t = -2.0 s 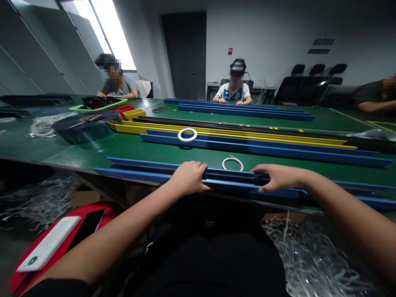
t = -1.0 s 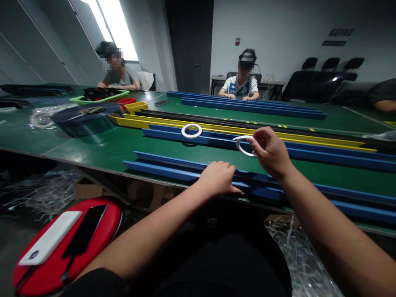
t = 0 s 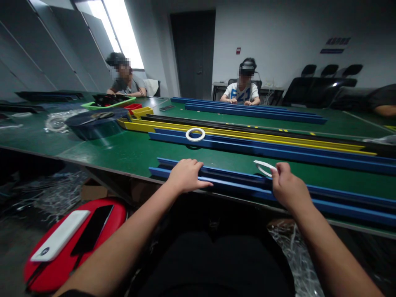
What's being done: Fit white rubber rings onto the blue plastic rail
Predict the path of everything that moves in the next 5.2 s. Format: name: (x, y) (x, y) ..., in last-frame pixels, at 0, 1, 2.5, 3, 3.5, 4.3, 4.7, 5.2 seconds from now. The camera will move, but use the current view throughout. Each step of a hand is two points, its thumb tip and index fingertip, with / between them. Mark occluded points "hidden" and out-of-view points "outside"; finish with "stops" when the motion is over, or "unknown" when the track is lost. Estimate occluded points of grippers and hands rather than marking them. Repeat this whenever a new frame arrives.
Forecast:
white ring-shaped tape roll: (266, 169) (223, 164) (218, 163) (222, 169) (229, 166) stops
left hand: (212, 186)/(203, 167) (208, 176)/(200, 167) (195, 168)/(196, 169) (182, 165)/(180, 168) (182, 169)/(180, 171) (181, 170)/(179, 170) (181, 170)/(183, 164) (185, 171)/(193, 169)
right hand: (274, 171)/(276, 169) (223, 172)/(225, 169) (220, 175)/(216, 173) (225, 178)/(213, 172) (218, 184)/(214, 177) stops

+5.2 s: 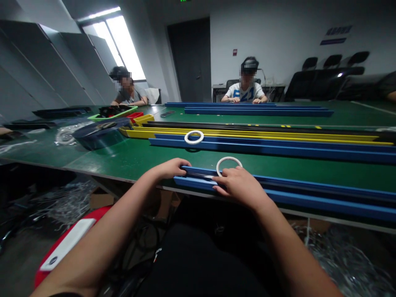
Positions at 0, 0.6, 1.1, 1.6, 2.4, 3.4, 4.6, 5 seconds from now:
white ring-shaped tape roll: (230, 167) (231, 167) (232, 170) (251, 171) (252, 172) (274, 174) stops
left hand: (184, 174)/(192, 172) (197, 175)/(201, 175) (198, 176)/(200, 175) (198, 176)/(200, 173) (203, 177)/(209, 172) (213, 178)/(217, 173) (230, 182)/(233, 176) (230, 181)/(232, 176)
right hand: (217, 188)/(215, 181) (218, 188)/(217, 181) (221, 189)/(217, 181) (242, 191)/(230, 182) (234, 195)/(234, 186) (260, 197)/(247, 181) (256, 198)/(253, 188) (256, 197)/(249, 185)

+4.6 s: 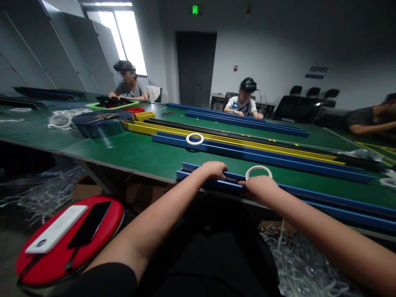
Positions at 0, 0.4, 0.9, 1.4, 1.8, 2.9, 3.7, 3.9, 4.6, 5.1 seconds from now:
white ring-shaped tape roll: (259, 174) (259, 174) (261, 173) (270, 177) (270, 178) (271, 176) hidden hidden (284, 186) (285, 186)
left hand: (225, 179)/(227, 175) (224, 179)/(226, 175) (225, 179)/(226, 174) (225, 179)/(226, 174) (225, 179)/(226, 174) (228, 179)/(226, 175) (235, 181)/(236, 177) stops
right hand: (244, 193)/(243, 186) (245, 192)/(240, 183) (250, 192)/(241, 181) (257, 194)/(249, 185) (251, 193)/(249, 185) (249, 192)/(251, 186) (256, 173)/(259, 180) (261, 172)/(261, 176) (268, 186)/(270, 174) (267, 187)/(270, 174)

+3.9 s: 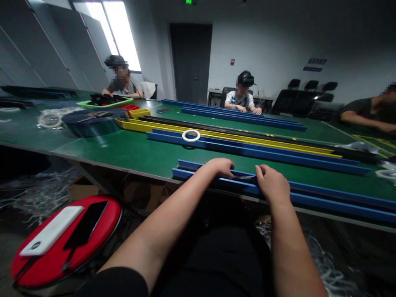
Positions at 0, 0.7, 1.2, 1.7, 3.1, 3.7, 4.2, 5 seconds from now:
white ring-shaped tape roll: hidden (281, 180) (282, 180) (281, 179) (249, 171) (244, 168) (252, 173) (260, 168)
long blue plastic rail: (288, 192) (288, 192) (288, 192) (298, 196) (276, 190) (266, 188) (266, 188) (257, 185)
left hand: (232, 177)/(232, 173) (233, 177)/(233, 172) (233, 177)/(230, 173) (233, 177)/(233, 171) (205, 172)/(200, 170) (199, 171)/(199, 168) stops
right hand: (258, 167)/(258, 171) (265, 181)/(267, 169) (264, 182)/(267, 169) (263, 182)/(267, 169) (239, 180)/(239, 170) (238, 177)/(232, 169) (252, 182)/(232, 179) (244, 188)/(236, 178)

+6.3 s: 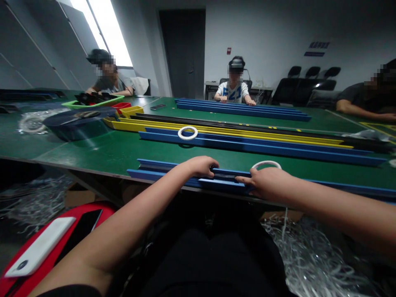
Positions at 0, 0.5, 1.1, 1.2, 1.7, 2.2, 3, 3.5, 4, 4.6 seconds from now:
white ring-shaped tape roll: (266, 169) (267, 171) (270, 171) (268, 170) (265, 169) (241, 167) (239, 167) (235, 166) stops
long blue plastic rail: (266, 186) (266, 186) (266, 186) (266, 186) (269, 187) (251, 185) (237, 185) (235, 183) (238, 186) (240, 187)
left hand: (212, 176)/(217, 170) (212, 176)/(218, 170) (213, 176)/(218, 170) (213, 177)/(218, 170) (226, 178)/(228, 174) (205, 174)/(205, 172) (188, 173)/(189, 171) (188, 174)/(194, 169) (206, 177)/(210, 170) (205, 177)/(208, 170)
right hand: (251, 191)/(239, 177) (255, 191)/(241, 177) (251, 191)/(242, 178) (250, 192)/(242, 179) (247, 192)/(242, 180) (221, 189)/(219, 177) stops

